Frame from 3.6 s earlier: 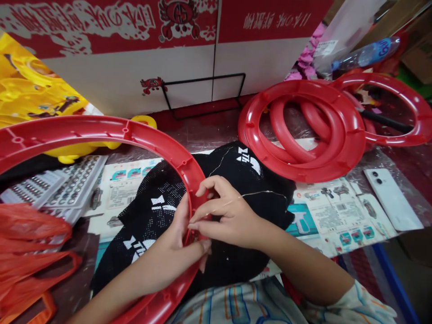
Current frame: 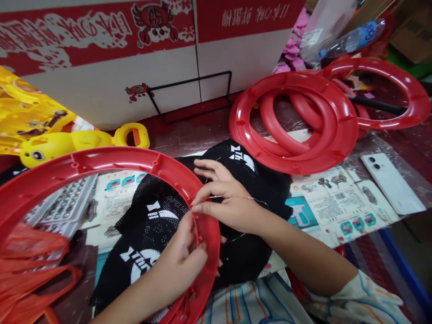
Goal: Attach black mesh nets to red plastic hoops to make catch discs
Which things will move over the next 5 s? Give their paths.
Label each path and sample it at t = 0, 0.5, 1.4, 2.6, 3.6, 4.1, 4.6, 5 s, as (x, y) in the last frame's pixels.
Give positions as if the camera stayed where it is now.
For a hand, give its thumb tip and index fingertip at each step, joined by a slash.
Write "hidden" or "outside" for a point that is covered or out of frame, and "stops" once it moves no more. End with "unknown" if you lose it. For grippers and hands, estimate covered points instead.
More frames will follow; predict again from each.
large red plastic hoop: (98, 254) (96, 255) (93, 259) (91, 265) (98, 267) (94, 270) (95, 263) (92, 263)
thin wire LED string: (250, 199) (246, 199) (244, 201) (249, 197) (243, 195) (243, 211) (245, 222) (238, 210)
left hand: (213, 238)/(206, 212) (206, 219)/(203, 206) (204, 249)/(208, 236) (208, 234)/(207, 233) (208, 214)/(210, 208) (205, 230)/(205, 207) (210, 235)/(207, 224) (210, 233)/(202, 213)
right hand: (192, 207)/(195, 209) (191, 207)/(192, 210) (190, 221)/(195, 219) (196, 223)/(196, 221) (191, 208)/(193, 209) (196, 223)/(189, 231) (199, 225)/(197, 230) (195, 230)/(197, 230)

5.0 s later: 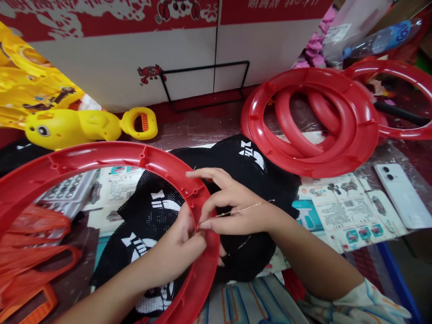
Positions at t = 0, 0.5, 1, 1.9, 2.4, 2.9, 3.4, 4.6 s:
large red plastic hoop: (96, 248) (91, 250) (90, 252) (80, 254) (84, 253) (99, 249) (103, 245) (95, 248)
thin wire LED string: (247, 208) (246, 220) (246, 225) (248, 240) (244, 250) (248, 224) (250, 224) (245, 231)
left hand: (216, 229)/(208, 208) (214, 237)/(209, 207) (217, 238)/(210, 207) (212, 224)/(210, 198) (212, 220)/(212, 203) (220, 234)/(212, 219) (213, 230)/(212, 216) (208, 234)/(204, 207)
right hand: (202, 225)/(204, 224) (203, 217)/(202, 228) (202, 220)/(202, 229) (201, 226)/(200, 229) (204, 218)/(193, 227) (206, 223)/(207, 235) (205, 224)/(206, 235) (200, 230)/(203, 239)

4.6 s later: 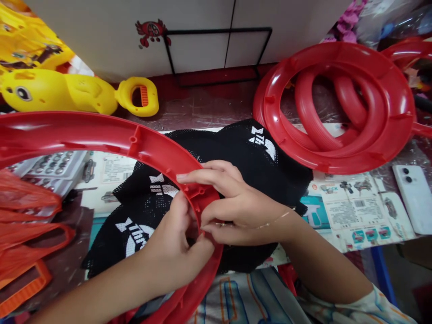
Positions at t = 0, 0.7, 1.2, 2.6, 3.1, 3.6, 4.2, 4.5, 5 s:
large red plastic hoop: (84, 234) (93, 229) (96, 220) (101, 240) (68, 269) (65, 270) (79, 278) (64, 304) outside
thin wire LED string: (255, 227) (257, 230) (252, 223) (262, 231) (260, 189) (268, 199) (280, 189) (287, 195) (311, 213)
left hand: (212, 226)/(210, 197) (213, 231)/(217, 201) (207, 223)/(206, 195) (213, 242)/(216, 213) (226, 238)/(221, 208) (219, 231)/(214, 200) (233, 253)/(232, 231) (239, 231)/(228, 197) (239, 262)/(236, 227)
right hand: (205, 222)/(207, 231) (212, 206)/(181, 182) (203, 230)/(200, 228) (204, 214)/(212, 206) (201, 215)/(213, 204) (211, 225)/(217, 217) (215, 211)/(219, 217) (218, 220)/(222, 221) (224, 238)/(225, 240)

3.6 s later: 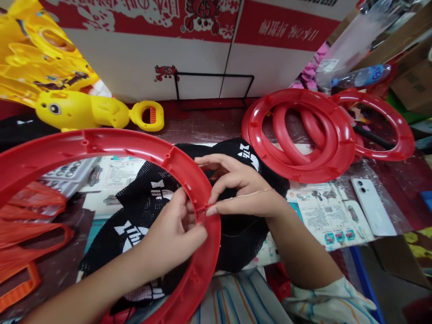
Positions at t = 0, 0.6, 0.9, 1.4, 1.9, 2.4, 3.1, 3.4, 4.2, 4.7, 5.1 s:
large red plastic hoop: (95, 241) (103, 249) (98, 261) (77, 283) (82, 286) (110, 277) (105, 262) (99, 262) (104, 268) (95, 265) (100, 267)
thin wire LED string: (248, 194) (257, 187) (260, 190) (274, 199) (274, 209) (285, 225) (282, 210) (266, 214) (265, 214) (271, 220) (268, 228)
left hand: (211, 224)/(207, 199) (222, 241)/(221, 224) (227, 219)/(219, 194) (226, 245)/(225, 217) (233, 237)/(227, 214) (234, 240)/(228, 226) (227, 244)/(231, 215) (219, 254)/(225, 227) (221, 224)/(221, 211) (220, 239)/(221, 227) (227, 222)/(230, 214)
right hand: (206, 212)/(210, 207) (209, 202)/(212, 206) (212, 207)/(214, 208) (216, 214)/(217, 217) (214, 207)/(215, 213) (227, 221)/(224, 231) (235, 237)/(234, 232) (213, 223)/(215, 223) (216, 221)/(216, 217) (213, 217)/(212, 217) (213, 215)/(212, 213)

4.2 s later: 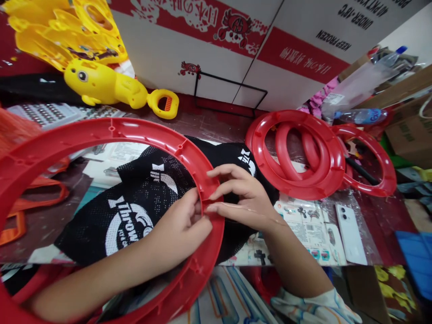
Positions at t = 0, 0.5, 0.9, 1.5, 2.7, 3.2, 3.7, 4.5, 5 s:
large red plastic hoop: (103, 225) (98, 219) (101, 221) (109, 223) (115, 214) (115, 213) (112, 219) (108, 222) (102, 216)
thin wire LED string: (253, 212) (257, 218) (254, 223) (261, 184) (263, 207) (269, 202) (276, 147) (282, 142) (276, 145)
left hand: (212, 214)/(214, 203) (208, 228)/(210, 218) (218, 212)/(222, 207) (220, 215)/(225, 220) (226, 209)/(225, 209) (223, 210)/(224, 203) (225, 216)/(228, 208) (224, 210)/(224, 192) (226, 197)/(221, 186)
right hand: (209, 209)/(210, 205) (209, 203)/(207, 203) (208, 202)/(208, 200) (209, 193)/(213, 194) (217, 198)/(226, 199) (222, 195)/(223, 196) (210, 180)/(216, 182) (214, 181)/(216, 178) (201, 177)/(205, 176)

